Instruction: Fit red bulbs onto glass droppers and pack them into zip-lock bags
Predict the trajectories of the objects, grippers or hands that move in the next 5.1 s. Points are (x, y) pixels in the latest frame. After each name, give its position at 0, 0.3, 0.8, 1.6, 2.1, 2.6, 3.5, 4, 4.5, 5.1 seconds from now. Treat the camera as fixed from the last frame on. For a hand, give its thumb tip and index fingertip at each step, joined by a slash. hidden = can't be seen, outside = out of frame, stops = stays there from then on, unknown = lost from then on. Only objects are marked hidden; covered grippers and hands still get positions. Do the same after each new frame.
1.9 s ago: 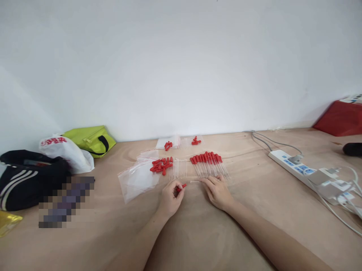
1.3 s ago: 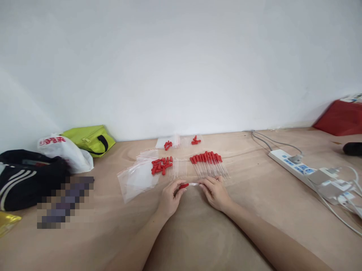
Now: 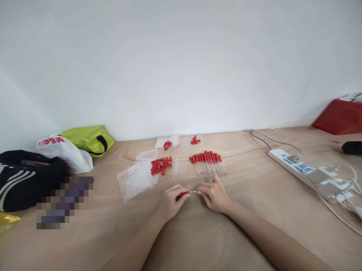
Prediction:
glass dropper tube: hidden hidden hidden hidden hidden (191, 170) (193, 184) (193, 187) (192, 188) (194, 192)
left hand: (188, 194)/(190, 195) (190, 196)/(191, 197) (189, 194)/(190, 196) (179, 185)/(179, 184) (168, 169)/(167, 169) (170, 157)/(167, 160) (186, 192)/(186, 191) (185, 189)/(185, 191) (185, 189)/(188, 189) (188, 195)/(190, 197)
right hand: (200, 191)/(200, 196) (198, 193)/(198, 198) (196, 192)/(197, 198) (192, 167)/(193, 167) (190, 168)/(192, 170) (194, 174)/(196, 176) (197, 187)/(201, 184) (198, 186)/(199, 188) (197, 187)/(199, 190) (198, 189)/(199, 193)

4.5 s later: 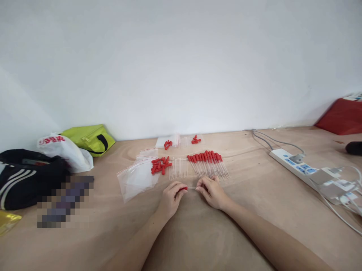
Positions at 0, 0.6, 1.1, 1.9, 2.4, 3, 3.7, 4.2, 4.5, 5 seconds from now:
red rubber bulb: (184, 189) (188, 195) (187, 197) (199, 161) hidden hidden hidden hidden hidden hidden
glass dropper tube: (192, 188) (194, 192) (193, 195) (203, 169) hidden hidden hidden hidden hidden hidden
red rubber bulb: hidden hidden hidden hidden hidden hidden (172, 177) (185, 189) (184, 188) (186, 192)
glass dropper tube: hidden hidden hidden hidden hidden hidden (196, 183) (195, 184) (193, 188) (193, 192)
left hand: (186, 189)/(189, 189) (188, 195)/(190, 197) (189, 197)/(190, 200) (183, 189)/(184, 180) (188, 194)/(191, 186) (169, 180)/(170, 179) (171, 181)/(171, 184) (183, 189)/(186, 188) (183, 189)/(187, 187) (188, 193)/(190, 194)
right hand: (197, 187)/(199, 190) (198, 189)/(199, 193) (196, 192)/(196, 197) (206, 171)/(205, 173) (201, 163)/(203, 164) (190, 167)/(192, 170) (201, 187)/(204, 186) (201, 184)/(202, 186) (199, 186)/(200, 189) (198, 189)/(199, 193)

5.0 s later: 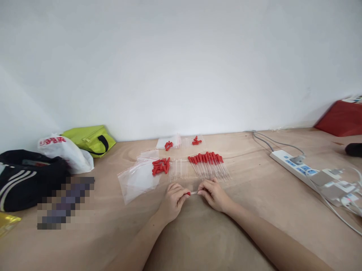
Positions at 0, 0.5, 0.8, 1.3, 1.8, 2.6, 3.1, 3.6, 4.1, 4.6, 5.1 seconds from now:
red rubber bulb: (188, 193) (189, 196) (189, 197) (187, 195) (203, 160) hidden hidden hidden hidden hidden hidden
glass dropper tube: (195, 193) (196, 194) (194, 195) (192, 195) (206, 168) hidden hidden hidden hidden hidden hidden
red rubber bulb: hidden hidden hidden hidden hidden hidden hidden hidden hidden (173, 183) (182, 188)
glass dropper tube: hidden hidden hidden hidden hidden hidden hidden (188, 169) (192, 180) (195, 190) (194, 191)
pile of red rubber bulbs: (161, 166) (161, 166) (161, 166) (161, 166) (161, 166) (161, 166) (164, 164) (164, 173) (164, 174) (161, 175) (161, 175)
left hand: (189, 194)/(191, 195) (190, 196)/(191, 199) (190, 197)/(191, 201) (189, 196)/(190, 197) (187, 194)/(191, 190) (168, 166)/(170, 162) (170, 164)/(170, 162) (168, 171)/(167, 170) (170, 172)/(169, 172) (173, 186)/(174, 182) (184, 196)/(181, 196)
right hand: (199, 190)/(200, 195) (199, 191)/(200, 196) (199, 192)/(199, 197) (195, 194)/(194, 197) (207, 167)/(206, 168) (189, 168)/(191, 171) (188, 171)/(189, 173) (190, 172)/(194, 176) (196, 182)/(197, 185) (204, 194)/(206, 193) (200, 191)/(203, 192)

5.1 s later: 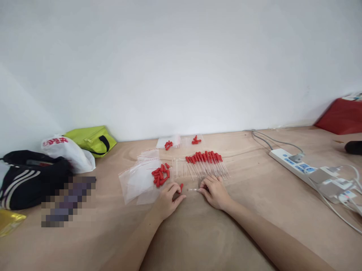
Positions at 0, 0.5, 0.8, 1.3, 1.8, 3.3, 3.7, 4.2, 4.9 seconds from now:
red rubber bulb: (182, 187) (182, 187) (186, 188) (187, 192) (188, 195) (195, 169) (215, 160) hidden hidden
glass dropper tube: (194, 190) (198, 184) (195, 188) (194, 192) (194, 193) (202, 176) hidden hidden hidden
red rubber bulb: hidden hidden hidden hidden (167, 200) (167, 200) (165, 200) (185, 197) (180, 196)
left hand: (183, 194)/(181, 195) (181, 188)/(181, 189) (184, 190)/(188, 185) (188, 193)/(189, 195) (189, 194)/(190, 197) (181, 199)/(181, 187) (169, 206)/(170, 199) (187, 198)/(189, 199) (185, 197)/(187, 199)
right hand: (200, 189)/(202, 190) (202, 186)/(198, 186) (202, 188)/(196, 188) (200, 190)/(194, 190) (200, 192)/(195, 193) (205, 176)/(203, 179) (213, 161)/(212, 162) (192, 169)/(195, 172) (196, 171)/(196, 172)

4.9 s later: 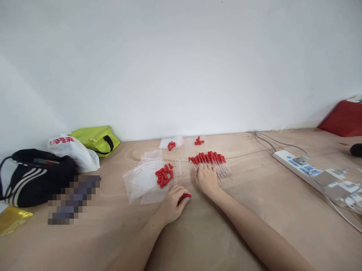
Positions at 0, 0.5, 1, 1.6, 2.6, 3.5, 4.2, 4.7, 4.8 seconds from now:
red rubber bulb: (186, 196) (190, 188) (190, 189) (193, 194) (191, 193) (210, 162) hidden hidden hidden
glass dropper tube: (196, 169) (199, 186) (198, 189) (199, 192) (196, 193) hidden hidden hidden hidden
red rubber bulb: hidden hidden hidden hidden hidden hidden (166, 181) (179, 185) (184, 189)
glass dropper tube: hidden hidden hidden hidden hidden hidden (186, 169) (196, 173) (201, 178)
left hand: (189, 197)/(191, 199) (192, 190)/(193, 188) (191, 190)/(194, 190) (194, 194)/(194, 197) (191, 193)/(193, 193) (187, 191)/(187, 192) (169, 181)/(167, 181) (179, 185)/(179, 186) (182, 188)/(183, 190)
right hand: (199, 171)/(199, 173) (208, 189)/(201, 189) (206, 190)/(199, 190) (206, 191)/(202, 193) (200, 195)/(199, 196) (207, 165)/(209, 165) (189, 168)/(191, 172) (197, 174)/(197, 176) (201, 178)/(200, 179)

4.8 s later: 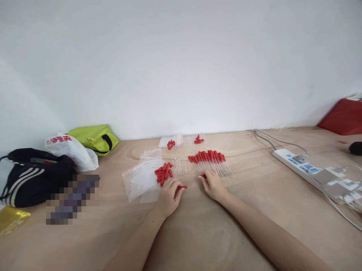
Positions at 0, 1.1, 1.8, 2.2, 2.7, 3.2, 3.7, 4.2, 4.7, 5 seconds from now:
red rubber bulb: (183, 187) (188, 189) (190, 194) (190, 195) (189, 194) hidden hidden hidden hidden hidden
glass dropper tube: (200, 177) (197, 189) (198, 193) (197, 195) (195, 193) (204, 166) hidden hidden hidden hidden
red rubber bulb: hidden hidden hidden hidden hidden hidden hidden (159, 179) (166, 179) (182, 185)
glass dropper tube: hidden hidden hidden hidden hidden hidden (175, 174) (175, 174) (179, 177) (201, 188)
left hand: (182, 187)/(183, 189) (190, 190)/(190, 191) (192, 193)/(192, 197) (192, 195)/(192, 198) (192, 193)/(192, 197) (173, 182)/(170, 180) (167, 181)/(166, 180) (160, 179)/(162, 177) (167, 181)/(169, 175) (180, 187)/(184, 184)
right hand: (201, 177)/(199, 178) (206, 190)/(201, 191) (206, 190)/(202, 194) (203, 193)/(203, 198) (200, 192)/(201, 198) (204, 167)/(203, 169) (197, 164)/(199, 166) (175, 178)/(179, 182) (182, 181)/(184, 185) (209, 187)/(211, 190)

